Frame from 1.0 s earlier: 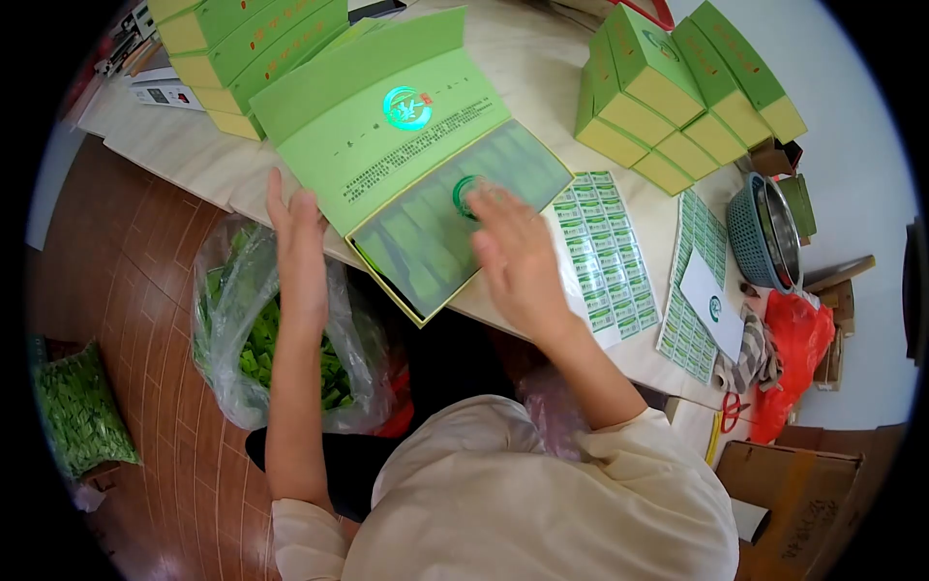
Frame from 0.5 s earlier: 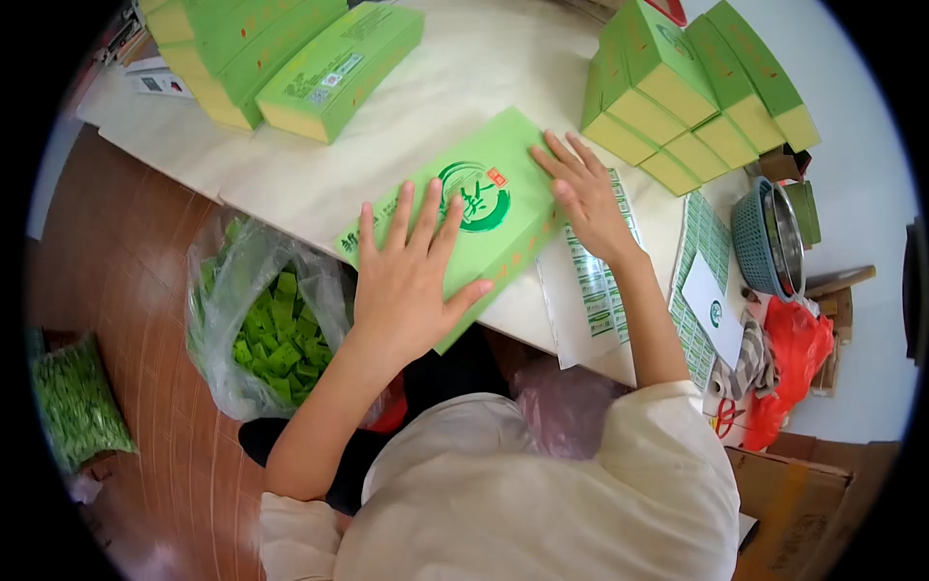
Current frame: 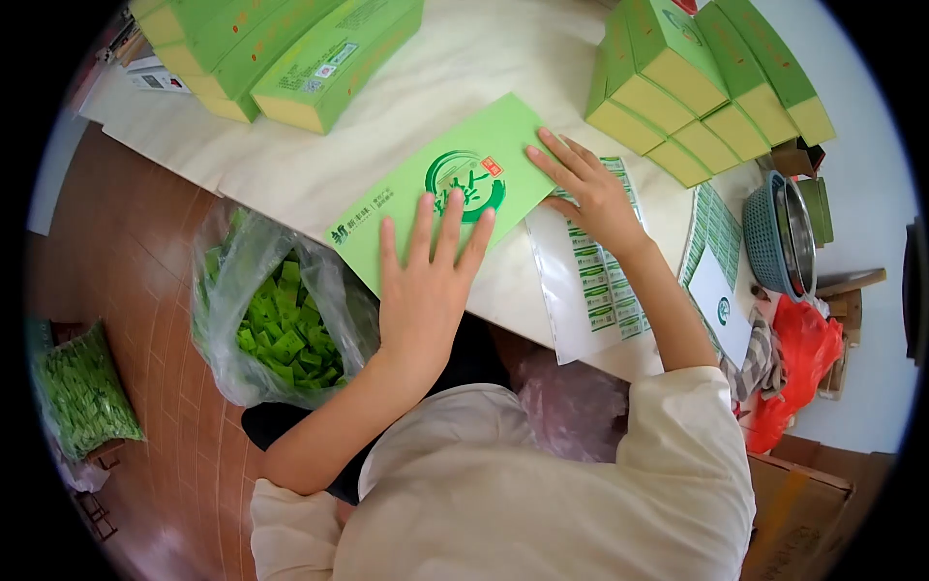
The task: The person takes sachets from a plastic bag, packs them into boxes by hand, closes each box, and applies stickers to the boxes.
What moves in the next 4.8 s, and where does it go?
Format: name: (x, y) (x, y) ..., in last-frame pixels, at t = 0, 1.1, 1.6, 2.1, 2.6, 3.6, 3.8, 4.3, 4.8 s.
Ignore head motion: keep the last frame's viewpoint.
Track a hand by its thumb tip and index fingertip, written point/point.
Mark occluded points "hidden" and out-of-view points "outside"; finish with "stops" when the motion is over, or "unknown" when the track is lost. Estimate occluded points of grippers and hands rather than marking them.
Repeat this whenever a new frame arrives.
green tea gift box: (438, 196) (441, 159) (415, 159) stops
small green and white sticker: hidden hidden hidden (548, 178) (548, 181) (439, 236) (411, 190) (423, 185) (420, 192)
left hand: (447, 273)/(481, 211) (357, 315)/(274, 257) (387, 271)/(346, 216) (537, 300)/(548, 255) (539, 298)/(545, 254) (395, 210)/(447, 204) (344, 210)/(390, 189) (400, 245)/(390, 212) (407, 246)/(391, 215)
right hand: (549, 208)/(528, 152) (570, 144)/(543, 134) (552, 174)/(583, 153) (536, 191)/(555, 170) (534, 184)/(546, 176) (453, 232)/(450, 209) (420, 192)/(424, 164) (423, 165)/(427, 167) (420, 169)/(426, 170)

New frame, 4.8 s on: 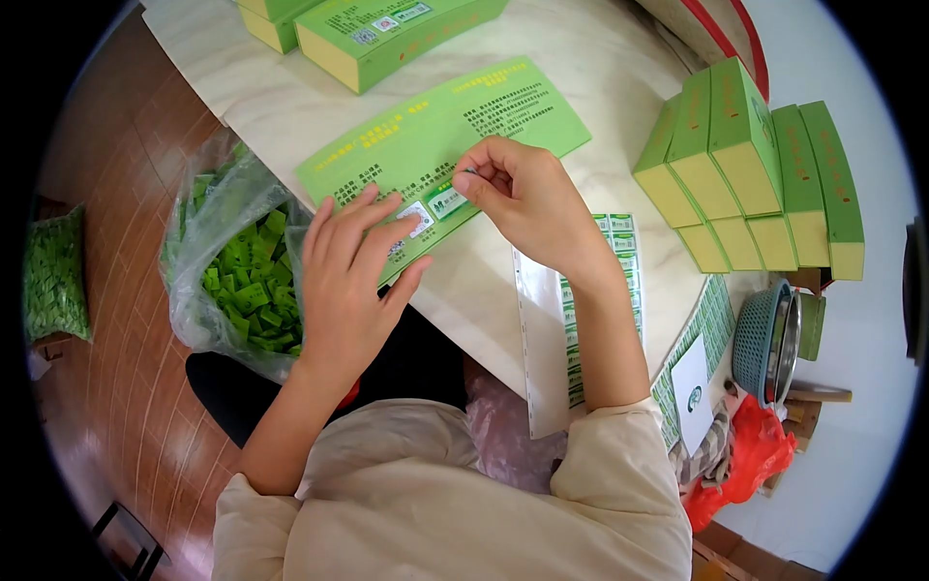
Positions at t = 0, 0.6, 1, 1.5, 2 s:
left hand: (416, 262)/(410, 223) (414, 261)/(424, 212) (417, 263)/(436, 210) (512, 313)/(546, 247) (402, 280)/(307, 166)
right hand: (461, 179)/(465, 182) (461, 179)/(465, 182) (463, 179)/(470, 175) (593, 113)/(600, 114) (576, 108)/(568, 128)

